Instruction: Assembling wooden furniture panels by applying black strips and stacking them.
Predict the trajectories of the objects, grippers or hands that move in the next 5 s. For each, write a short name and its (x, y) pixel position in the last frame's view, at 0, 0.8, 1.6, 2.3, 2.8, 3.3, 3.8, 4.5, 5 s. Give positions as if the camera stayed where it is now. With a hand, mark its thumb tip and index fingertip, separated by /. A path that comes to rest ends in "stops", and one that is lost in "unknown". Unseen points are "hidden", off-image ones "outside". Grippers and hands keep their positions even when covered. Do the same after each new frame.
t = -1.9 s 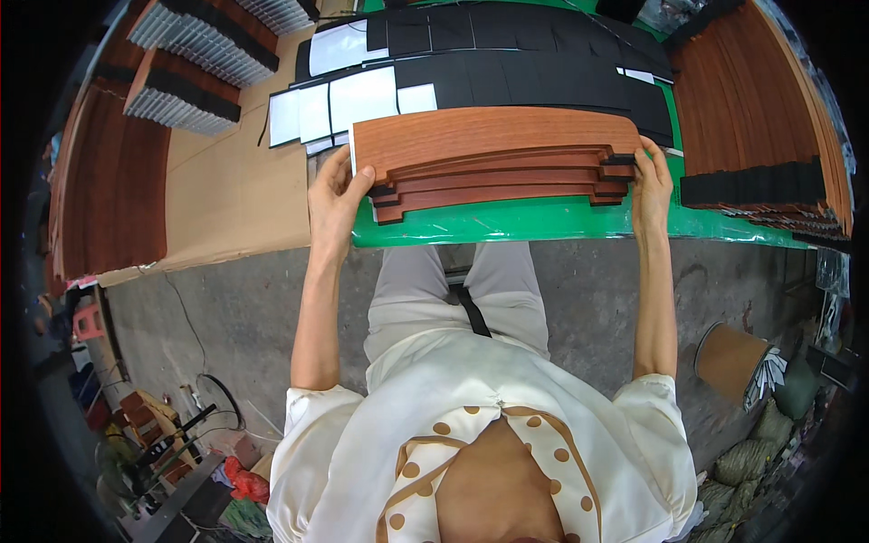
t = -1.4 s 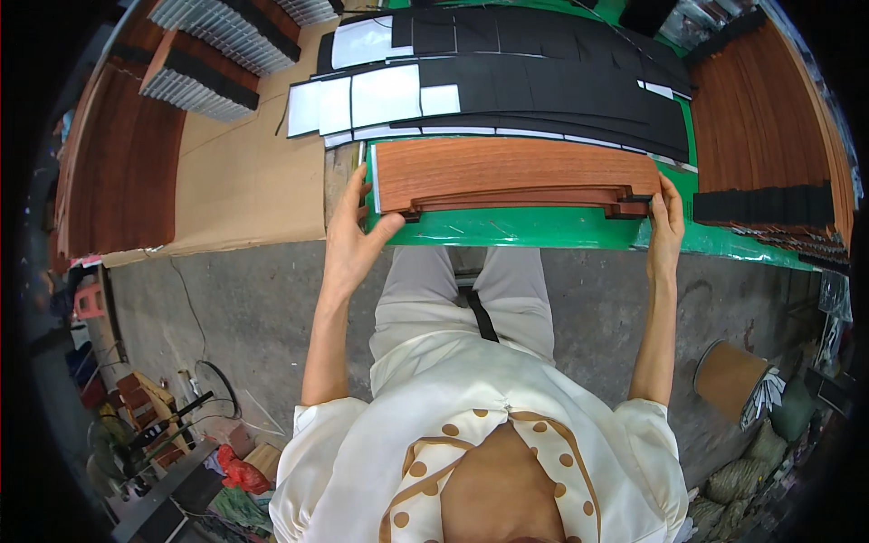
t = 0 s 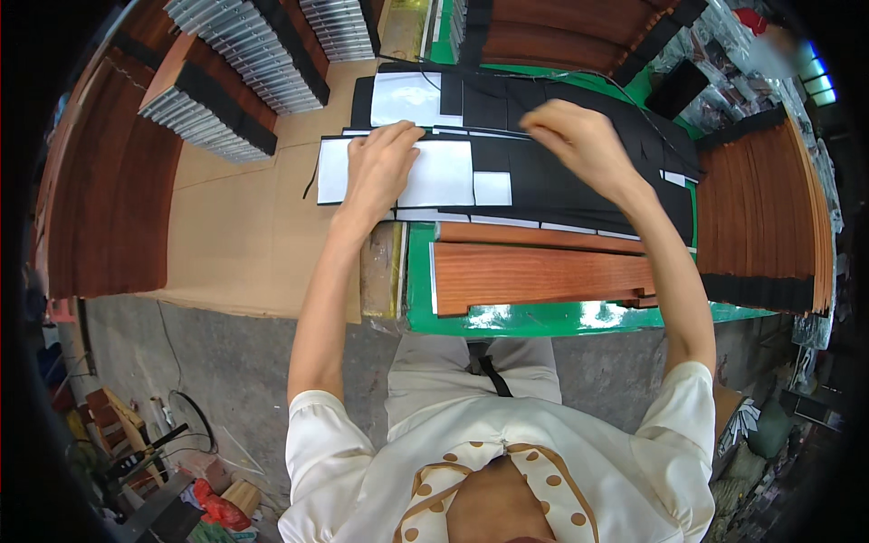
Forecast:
single curved wooden panel: (540, 238) (540, 238) (551, 203) (569, 269) (594, 326) stops
small black adhesive strip: hidden (463, 84) (672, 228) (688, 268) (583, 349) (531, 392) (517, 389) (475, 283) (475, 280)
left hand: (415, 152)/(419, 135) (437, 150)/(441, 132) (418, 183)/(417, 196) (439, 287)/(435, 254) (494, 366)/(493, 351) (511, 388)/(520, 385) (475, 410)/(488, 400) unknown
right hand: (538, 133)/(532, 122) (482, 87)/(480, 87) (679, 232)/(667, 228) (696, 274)/(688, 264) (599, 350)/(605, 347) (551, 409)/(544, 379) (528, 396)/(521, 375) (490, 295)/(480, 275) (487, 295)/(478, 274)

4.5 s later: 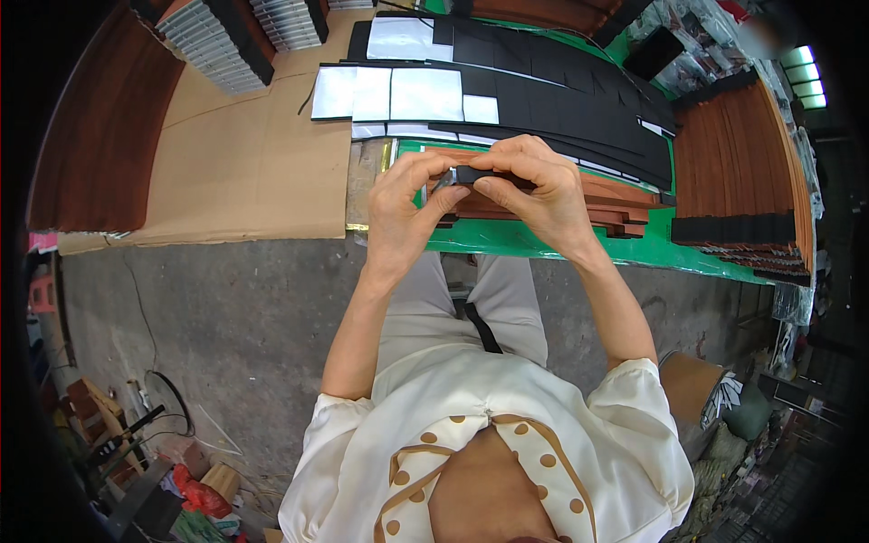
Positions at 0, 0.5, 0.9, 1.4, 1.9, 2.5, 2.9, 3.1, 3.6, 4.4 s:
stack of curved wooden panels: (597, 214) (597, 214) (597, 214) (597, 214) (597, 214) (583, 212) (623, 208) (574, 204) (557, 205) (572, 211)
single curved wooden panel: (597, 190) (597, 190) (597, 190) (593, 200) (591, 197) (567, 197) hidden hidden hidden hidden
small black adhesive strip: (468, 175) (468, 175) (474, 175) (442, 169) hidden hidden hidden hidden hidden hidden
right hand: (483, 187)/(474, 162) (480, 188)/(472, 162) (544, 183)/(546, 155) (666, 195)/(666, 191) (646, 218)/(650, 203) (646, 215)/(625, 214) (646, 248)/(673, 192) (614, 253)/(638, 194) (616, 256)/(635, 195) (613, 245)/(634, 190)

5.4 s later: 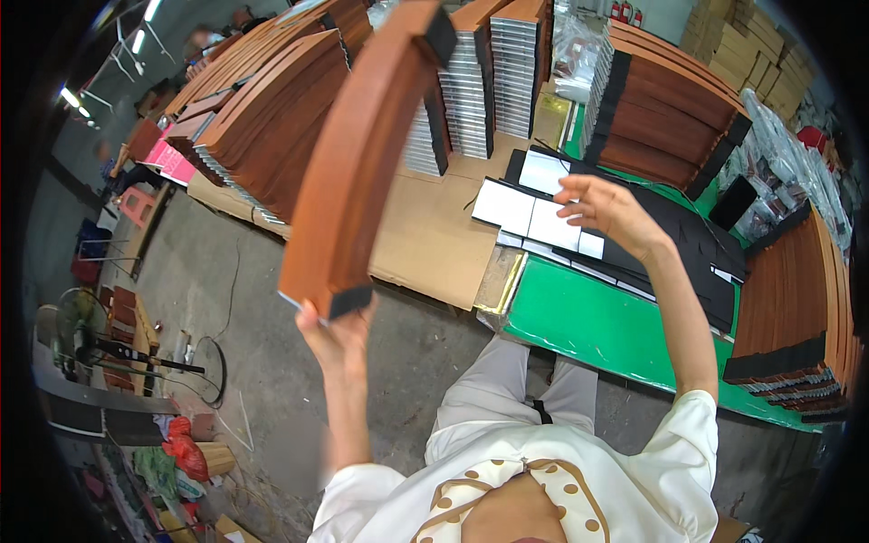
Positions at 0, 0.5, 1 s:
stack of curved wooden panels: (360, 156) (358, 53) (403, 34)
left hand: (310, 300)/(326, 265) (326, 79)/(332, 88) (382, 38)/(382, 51)
right hand: (590, 190)/(564, 184) (631, 278)/(620, 262) (650, 297)/(644, 283)

